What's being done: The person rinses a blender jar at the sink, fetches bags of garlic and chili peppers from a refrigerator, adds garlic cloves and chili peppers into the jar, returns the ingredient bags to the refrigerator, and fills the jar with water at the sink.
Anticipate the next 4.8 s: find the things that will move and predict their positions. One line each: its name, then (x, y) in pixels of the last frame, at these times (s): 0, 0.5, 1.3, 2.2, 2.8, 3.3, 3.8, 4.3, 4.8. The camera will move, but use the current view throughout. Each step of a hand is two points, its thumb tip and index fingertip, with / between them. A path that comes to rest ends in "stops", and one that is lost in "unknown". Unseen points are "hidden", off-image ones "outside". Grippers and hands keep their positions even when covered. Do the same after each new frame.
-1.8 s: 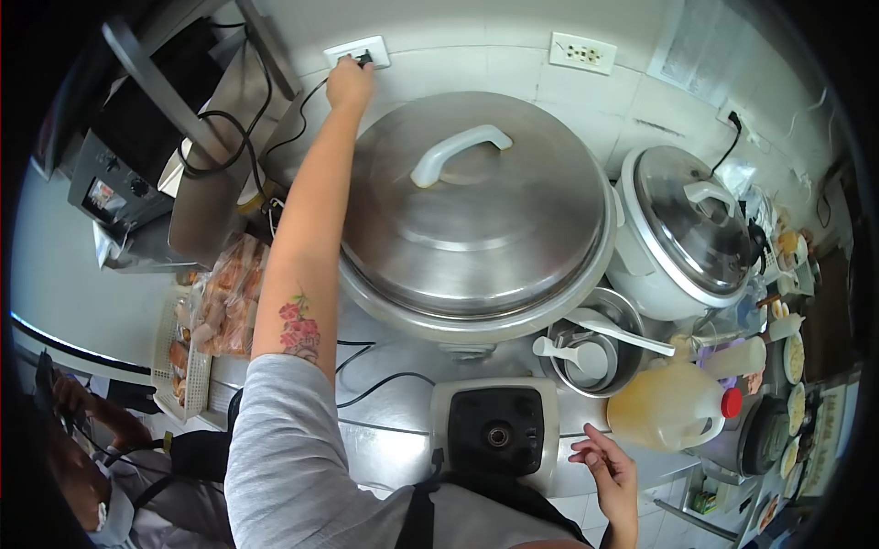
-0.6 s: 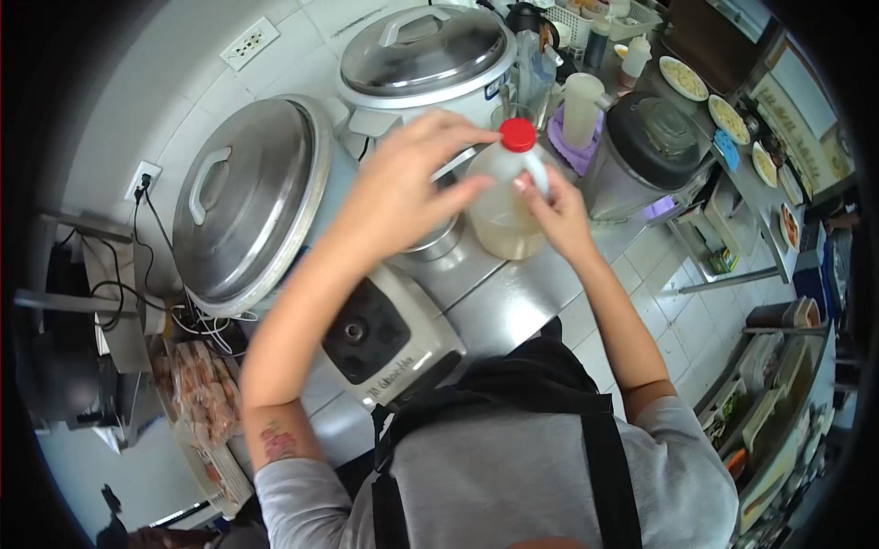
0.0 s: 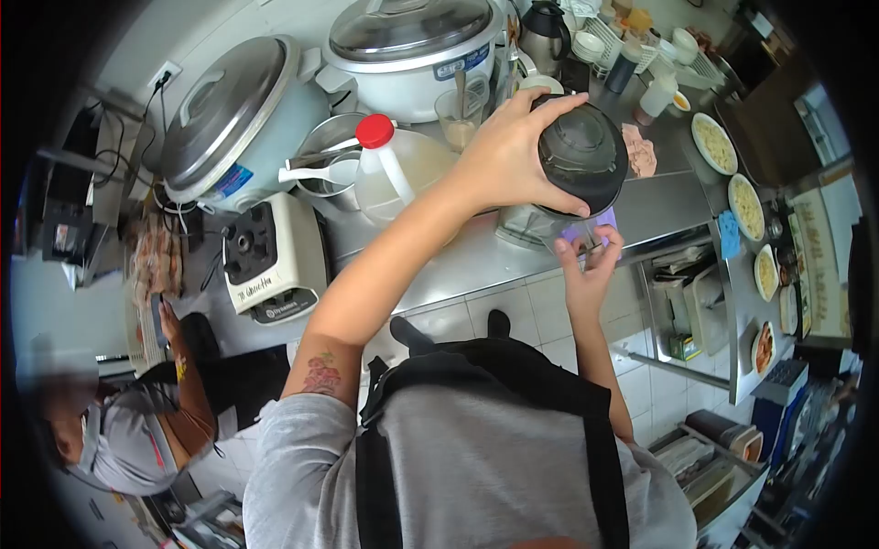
clear blender jar: (552, 206) (549, 196) (373, 417) (218, 515) (172, 471) (138, 452) (121, 442) (114, 458) (108, 468)
black blender lid: (581, 154) (517, 83) (323, 324) hidden hidden hidden hidden hidden hidden
left hand: (576, 206)/(581, 102) (554, 96)/(466, 36) (356, 412)/(347, 398) (319, 536)/(317, 537) (202, 510)/(201, 509) (183, 493)/(185, 493) (134, 455)/(134, 454) (137, 478)/(137, 478) (122, 487)/(122, 488)
right hand: (561, 244)/(594, 235) (557, 251)/(588, 266) (400, 463)/(416, 441) (211, 524)/(211, 517) (161, 477)/(162, 471) (132, 455)/(132, 450) (114, 444)/(114, 441) (107, 459)/(108, 456) (103, 469)/(104, 466)

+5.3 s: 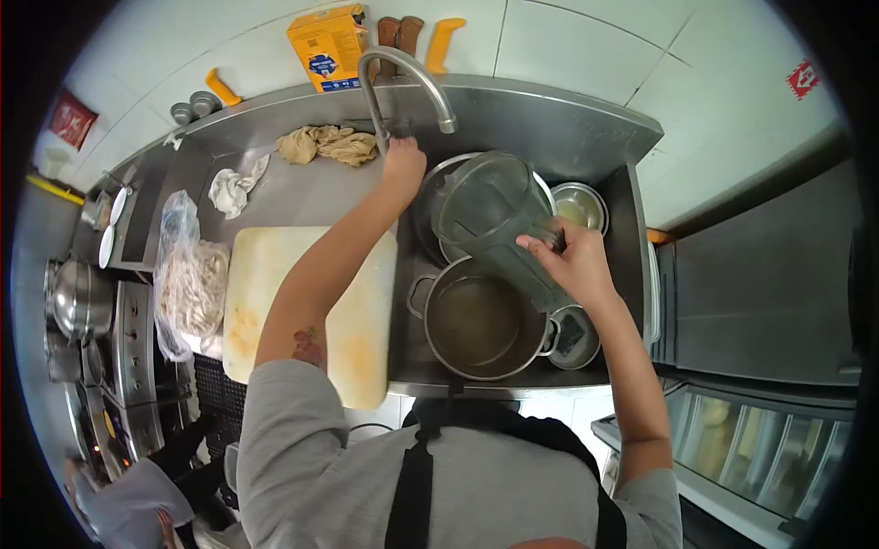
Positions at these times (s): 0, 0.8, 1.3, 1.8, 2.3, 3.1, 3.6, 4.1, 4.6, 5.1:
clear blender jar: (503, 226) (454, 187) (554, 264) (624, 344) outside outside outside outside outside outside
glass door of unlit refrigerator: (722, 398) (722, 398) (722, 398) (722, 398) (722, 398) (748, 463) outside hidden hidden hidden
metal faucet handle: (400, 140) (384, 149) (395, 133) (428, 179) hidden hidden hidden hidden hidden hidden
left hand: (411, 158)/(407, 155) (397, 174)/(397, 170) (402, 135)/(404, 134) (444, 263)/(438, 243) outside unknown
right hand: (524, 239)/(551, 235) (495, 174)/(509, 182) (519, 214)/(552, 215) (614, 283)/(634, 304) outside outside outside outside outside outside

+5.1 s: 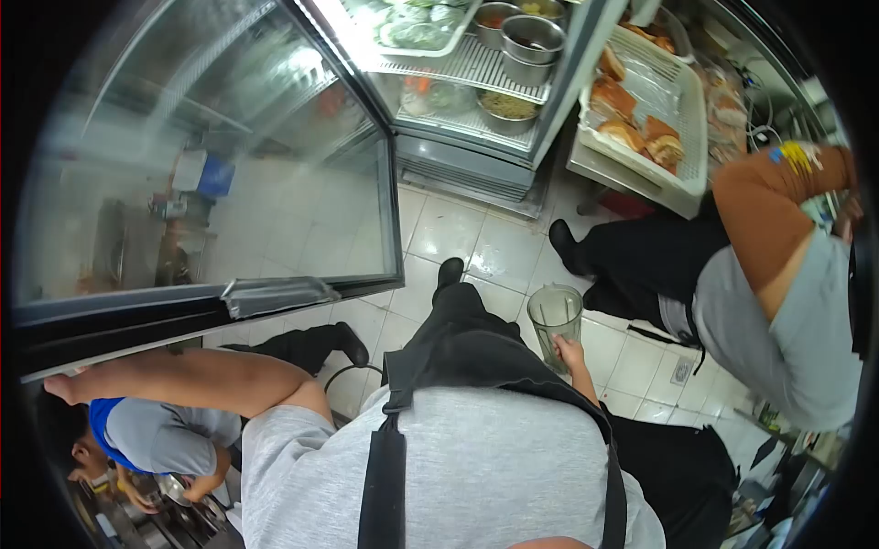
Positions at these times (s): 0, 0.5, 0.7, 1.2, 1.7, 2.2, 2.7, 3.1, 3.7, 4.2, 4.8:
clear blender jar: (555, 323) (507, 247) (495, 221) (491, 219) (508, 207) (486, 205) (495, 222) (502, 215) (543, 291) (650, 391) (707, 412)
white plastic bag of garlic: hidden hidden hidden hidden hidden hidden (418, 119) (412, 143) (507, 319) (592, 391) (658, 398)
glass door of lit refrigerator: (220, 178) (243, 126) stops
left hand: (52, 386)/(44, 324) (412, 99)/(404, 91) unknown
right hand: (554, 333)/(556, 347) (509, 275)/(516, 289) (494, 255)/(498, 273) (485, 255)/(490, 272) (505, 238)/(501, 252) (487, 237)/(484, 252) (492, 256)/(490, 272) (492, 250)/(498, 259) (522, 319)/(527, 321) (608, 400)/(610, 403) (668, 409)/(670, 408)

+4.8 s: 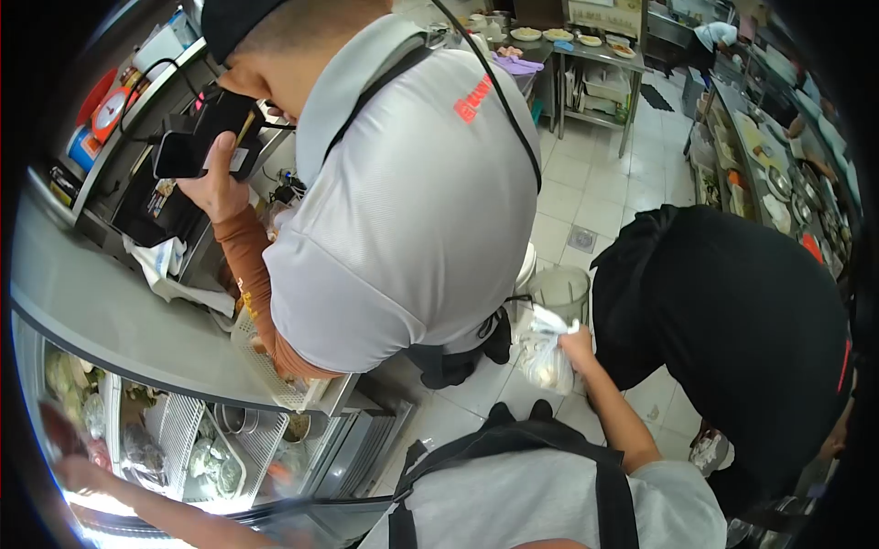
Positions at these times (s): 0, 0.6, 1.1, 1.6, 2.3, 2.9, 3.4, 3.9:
clear blender jar: (559, 299) (592, 214) (621, 212) (622, 191) (601, 82) (522, 21) (504, 19) (504, 19)
white plastic bag of garlic: (545, 354) (570, 264) (608, 266) (594, 237) (600, 109) (529, 35) (523, 32) (520, 27)
clear bag of red chili peppers: (66, 436) (598, 416) (586, 225) (524, 159) (511, 90) (477, 74) stops
left hand: (72, 417)/(72, 415) (595, 508)/(585, 454) (568, 189)/(586, 190) (524, 133)/(509, 136) (514, 72)/(507, 70) (515, 33)/(503, 27) (512, 30)/(513, 34) (509, 29)/(513, 32)
right hand: (560, 341)/(561, 334) (584, 245)/(584, 241) (611, 244)/(613, 239) (605, 217)/(611, 214) (606, 100)/(609, 98) (532, 29)/(533, 26) (520, 29)/(519, 25) (521, 26)/(518, 22)

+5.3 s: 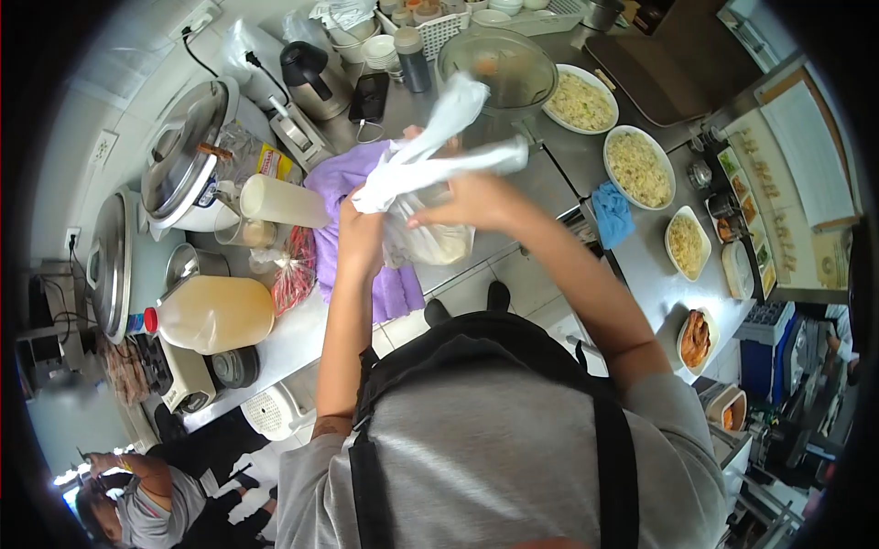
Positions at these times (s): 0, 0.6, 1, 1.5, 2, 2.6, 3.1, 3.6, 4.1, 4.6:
white plastic bag of garlic: (429, 220) (411, 232) (403, 233) (389, 228) (414, 231) (401, 234) (381, 221) (376, 218) (383, 227) (367, 226)
left hand: (384, 186)/(391, 175) (411, 225)/(423, 213) (349, 224)/(360, 195) (316, 231)/(293, 169) (344, 254)/(343, 208) (316, 248)/(298, 205) (321, 201)/(306, 153) (313, 229)/(294, 177) (303, 250)/(281, 201) (309, 229)/(288, 183)
right hand: (406, 219)/(403, 173) (440, 223)/(436, 214) (517, 236)/(509, 228) (443, 233)/(450, 220) (413, 228)/(402, 212) (401, 232)/(393, 210) (411, 85)/(414, 72) (430, 78)/(427, 57) (411, 232)/(395, 216) (383, 208)/(378, 197)

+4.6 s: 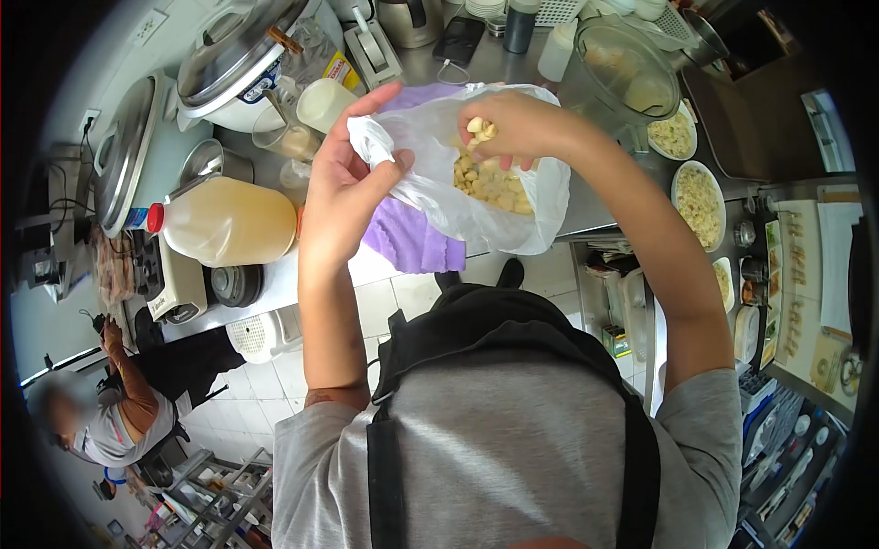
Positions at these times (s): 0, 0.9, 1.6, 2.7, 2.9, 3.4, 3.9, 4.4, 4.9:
white plastic bag of garlic: (481, 176) (478, 176) (459, 158) (505, 207) (538, 249) (479, 163) (454, 222) (472, 165) (506, 158)
left hand: (408, 155)/(395, 93) (421, 164)/(402, 146) (416, 238)/(379, 183) (485, 187)/(502, 171) (538, 238)/(546, 237) (504, 156)/(488, 137) (453, 174)/(458, 160) (459, 165)/(468, 138) (489, 162)/(493, 167)
right hand: (479, 159)/(476, 145) (478, 227)/(455, 193) (457, 166)/(461, 105) (703, 147)/outside (538, 179)/(485, 178) (602, 244)/(594, 264) (518, 136)/(493, 142) (484, 180)/(481, 153) (514, 150)/(529, 131)

